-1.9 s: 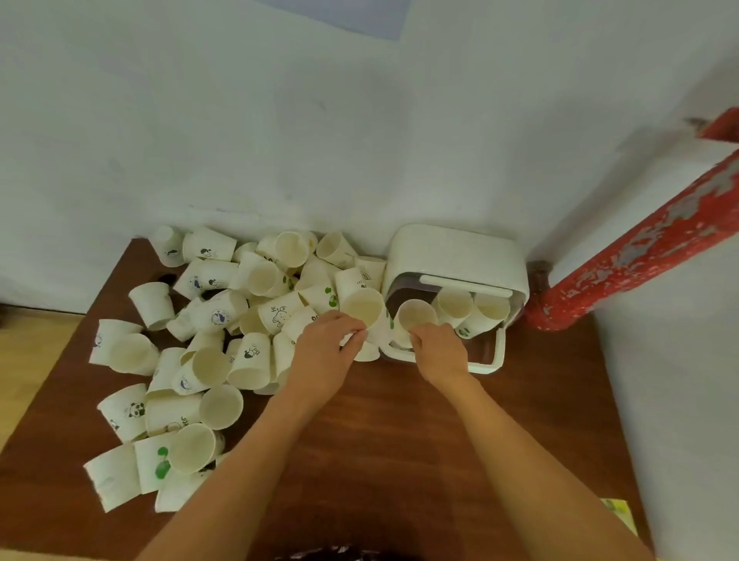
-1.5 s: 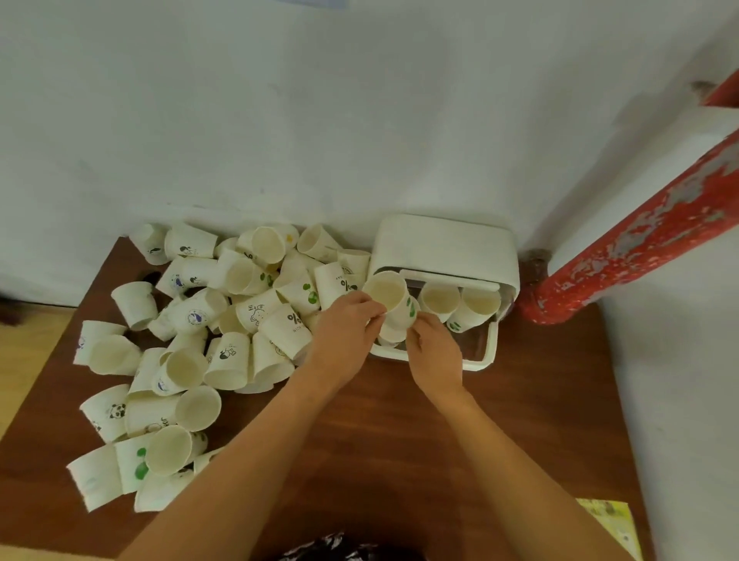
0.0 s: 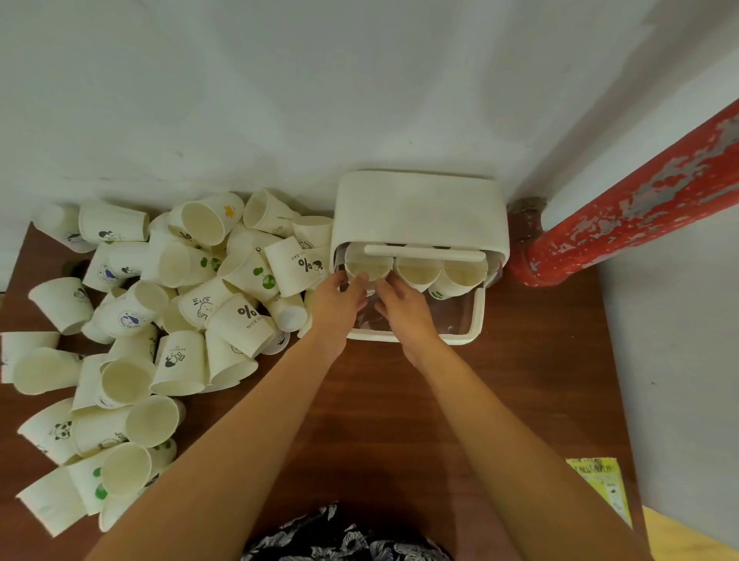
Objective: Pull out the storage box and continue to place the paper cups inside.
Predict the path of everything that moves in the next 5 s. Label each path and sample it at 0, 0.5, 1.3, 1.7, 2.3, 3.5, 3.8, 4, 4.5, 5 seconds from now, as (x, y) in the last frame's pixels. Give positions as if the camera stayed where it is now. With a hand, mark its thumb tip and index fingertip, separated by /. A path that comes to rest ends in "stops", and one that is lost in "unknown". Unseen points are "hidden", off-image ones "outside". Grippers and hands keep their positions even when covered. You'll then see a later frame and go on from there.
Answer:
white paper cup with dark drawing: hidden hidden (194, 369) (235, 351) (386, 336) (438, 296) (444, 295) (452, 299) (452, 313) (452, 313)
paper cup with percent sign: (242, 324) (242, 324) (248, 335) (305, 378) (466, 328) (464, 309) (465, 310) (466, 324) hidden hidden
left hand: (363, 274)/(367, 274) (278, 334)/(272, 316) (142, 372)/(161, 350) (178, 369)/(181, 365) (348, 352)/(370, 361) (451, 321)/(453, 313) (456, 320)/(458, 313) (464, 326)/(464, 320) (451, 331)/(452, 321) (261, 356)/(260, 341)
right hand: (376, 276)/(366, 269) (319, 339)/(317, 325) (239, 362)/(249, 315) (287, 391)/(316, 370) (454, 347)/(450, 348) (454, 323)/(454, 333) (452, 327)/(454, 323) (479, 337)/(477, 321) (476, 358)/(468, 342) (335, 347)/(329, 325)

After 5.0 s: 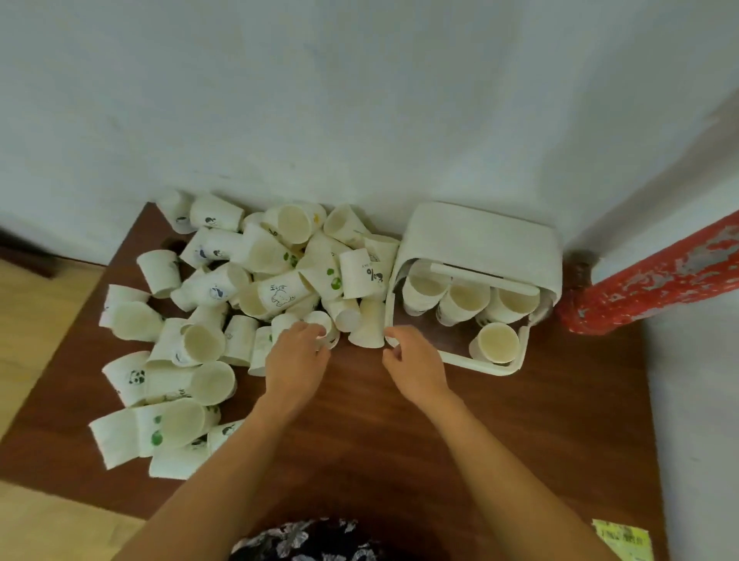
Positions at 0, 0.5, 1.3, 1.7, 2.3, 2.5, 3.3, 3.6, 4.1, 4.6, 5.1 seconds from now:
white paper cup with small drawing: (288, 327) (293, 341) (359, 357) (444, 352) (501, 331) (507, 335) (507, 333) (507, 342) (496, 340) stops
paper cup with percent sign: (363, 273) (363, 273) (414, 343) (523, 341) (506, 349) hidden hidden hidden hidden hidden hidden
left hand: (323, 342)/(323, 330) (279, 347)/(283, 325) (334, 351)/(338, 343) (422, 350)/(424, 345) (488, 327)/(484, 321) (496, 335)/(490, 329) (493, 339)/(489, 333) (492, 340)/(491, 337) (439, 334)/(441, 335) (312, 305)/(303, 286) (278, 298)/(271, 291)
right hand: (387, 349)/(383, 329) (360, 292)/(359, 295) (423, 356)/(424, 344) (521, 364)/(514, 350) (511, 365)/(501, 348) (533, 375)/(530, 355) (516, 370)/(537, 331) (513, 361)/(540, 329) (495, 352)/(502, 333) (379, 339)/(372, 325) (328, 285)/(321, 257)

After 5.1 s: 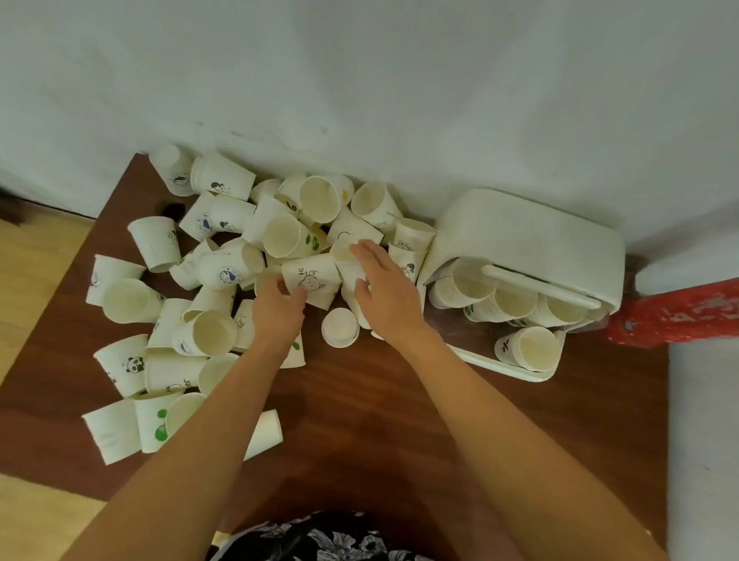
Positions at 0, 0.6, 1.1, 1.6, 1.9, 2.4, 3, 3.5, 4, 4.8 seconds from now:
paper cup with duck drawing: (309, 280) (347, 295) (474, 341) (541, 329) (545, 340) (539, 347) (539, 347) (539, 347) (539, 347) hidden
paper cup with green leaves: (350, 261) (419, 293) (571, 349) (537, 347) hidden hidden hidden hidden hidden hidden
paper cup with green circles: (293, 350) (293, 350) (293, 350) (293, 350) (293, 350) (293, 350) (293, 350) (288, 339) (335, 345) (492, 340)
white paper cup with small print: (394, 319) (394, 319) (394, 319) (394, 319) (394, 319) (394, 319) (394, 319) (392, 327) (403, 359) (594, 345)
left hand: (301, 288)/(293, 279) (346, 315)/(347, 299) (488, 372)/(490, 364) (565, 361)/(563, 351) (565, 370)/(565, 369) (522, 363)/(523, 358) (306, 363)/(304, 367) (282, 352)/(284, 355) (332, 365)/(332, 360) (501, 361)/(503, 347)
right hand: (362, 278)/(354, 246) (426, 317)/(420, 305) (583, 379)/(571, 363) (561, 374)/(548, 362) (587, 385)/(575, 368) (569, 382)/(560, 365) (395, 356)/(390, 355) (393, 342)/(391, 341) (410, 369)/(411, 373) (597, 377)/(592, 355)

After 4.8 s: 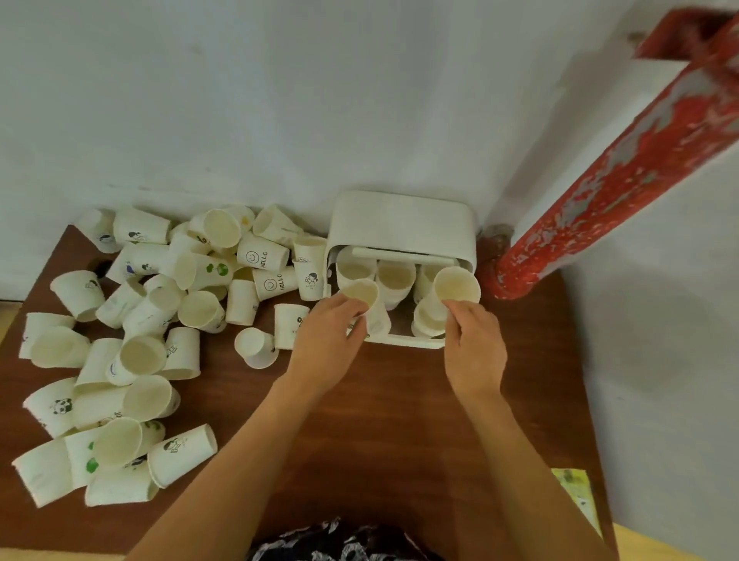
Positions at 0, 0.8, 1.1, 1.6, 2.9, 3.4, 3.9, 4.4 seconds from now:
paper cup with green circles: (365, 305) (436, 304) (445, 311) (432, 318) (432, 318) (432, 318) hidden hidden
white paper cup with small print: (450, 293) (453, 322) hidden hidden hidden hidden hidden hidden
paper cup with cartoon figure: (255, 347) (255, 347) (255, 347) (257, 333) (291, 373) (359, 311) (399, 292) (445, 305)
paper cup with percent sign: (291, 326) (291, 326) (291, 326) (291, 326) (300, 312) (456, 304) (441, 313) (453, 329)
left hand: (361, 316)/(365, 306) (443, 315)/(440, 321) (442, 316)/(443, 309) (273, 337)/(267, 311) (281, 391)/(284, 331) (353, 332)/(350, 332) (394, 299)/(396, 292) (445, 317)/(445, 320)
right hand: (453, 316)/(448, 300) (477, 338)/(466, 327) (468, 335)/(456, 326) (341, 339)/(331, 334) (307, 318)/(306, 310) (455, 319)/(452, 306) (442, 329)/(432, 328) (482, 332)/(470, 322)

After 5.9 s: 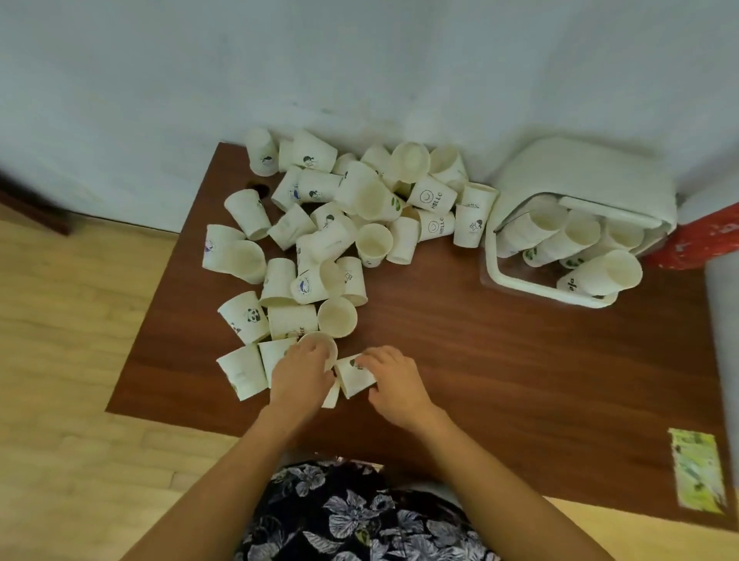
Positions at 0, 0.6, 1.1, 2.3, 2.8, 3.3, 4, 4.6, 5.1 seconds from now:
white paper cup: (316, 349) (327, 333) (406, 299) (608, 243) (617, 261) (614, 272) stops
paper cup with cartoon figure: (354, 375) (391, 373) (438, 333) (591, 270) hidden hidden hidden hidden hidden
white paper cup with faint print: (331, 396) (331, 396) (331, 396) (331, 396) (331, 396) (331, 396) (300, 391) (357, 368) (486, 284)
paper cup with blue cartoon: (318, 282) (318, 282) (318, 282) (318, 282) (318, 282) (318, 282) (423, 427) (423, 381) (561, 323)
left hand: (331, 364)/(329, 350) (337, 340)/(336, 348) (415, 307)/(416, 309) (654, 262)/(643, 261) (655, 274)/(646, 276) (575, 310)/(572, 307) (357, 364)/(355, 364) (355, 365)/(358, 361) (501, 288)/(501, 280)
right hand: (378, 386)/(357, 360) (384, 376)/(400, 350) (449, 340)/(448, 342) (629, 281)/(613, 282) (663, 296)/(660, 281) (588, 329)/(575, 321) (429, 410)/(436, 423) (439, 378)/(434, 379) (566, 325)/(558, 319)

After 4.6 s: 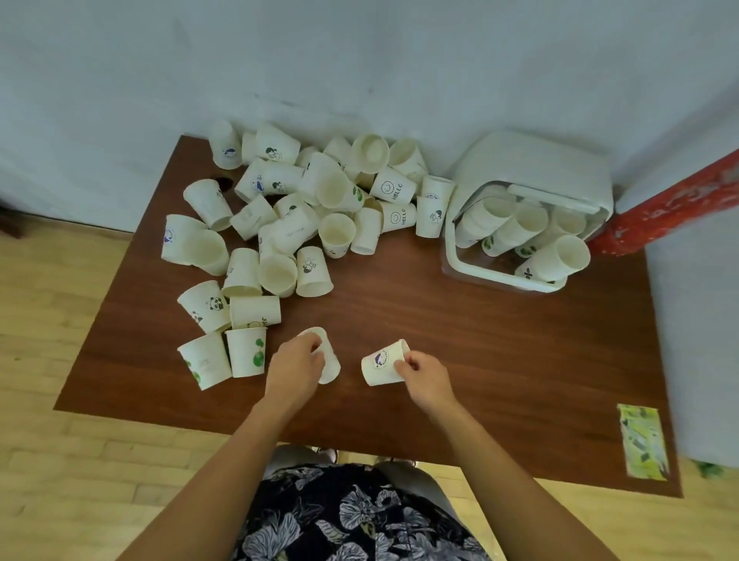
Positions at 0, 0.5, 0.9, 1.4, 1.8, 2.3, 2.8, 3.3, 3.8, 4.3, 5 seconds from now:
white paper cup with faint print: (321, 354) (440, 265) (518, 241) (562, 224) (577, 238) (570, 255) (570, 255) (570, 255) (570, 255) (570, 255) hidden
paper cup with blue cartoon: (386, 363) (520, 298) (641, 232) (594, 248) (609, 256) hidden hidden hidden hidden hidden hidden
paper cup with blue cartoon: (278, 274) (278, 274) (278, 274) (278, 274) (278, 274) (278, 274) (278, 274) (278, 272) (297, 244) (401, 243) (526, 242)
white paper cup with dark print: (336, 234) (336, 234) (336, 234) (336, 234) (336, 234) (336, 234) (336, 234) (336, 234) (350, 229) (445, 235) (589, 245)
left hand: (318, 349)/(321, 345) (453, 266)/(454, 259) (540, 246)/(539, 242) (595, 230)/(589, 226) (606, 247)/(600, 249) (573, 261)/(571, 258) (378, 268)/(375, 267) (291, 279)/(292, 284) (300, 249)/(302, 249) (399, 238)/(398, 238) (538, 246)/(534, 246)
right hand: (401, 359)/(397, 361) (515, 301)/(508, 297) (621, 246)/(607, 249) (574, 260)/(563, 267) (615, 273)/(603, 273) (595, 270)/(582, 267) (459, 280)/(447, 276) (360, 249)/(352, 237) (359, 246)/(350, 238) (456, 244)/(449, 239) (600, 254)/(587, 262)

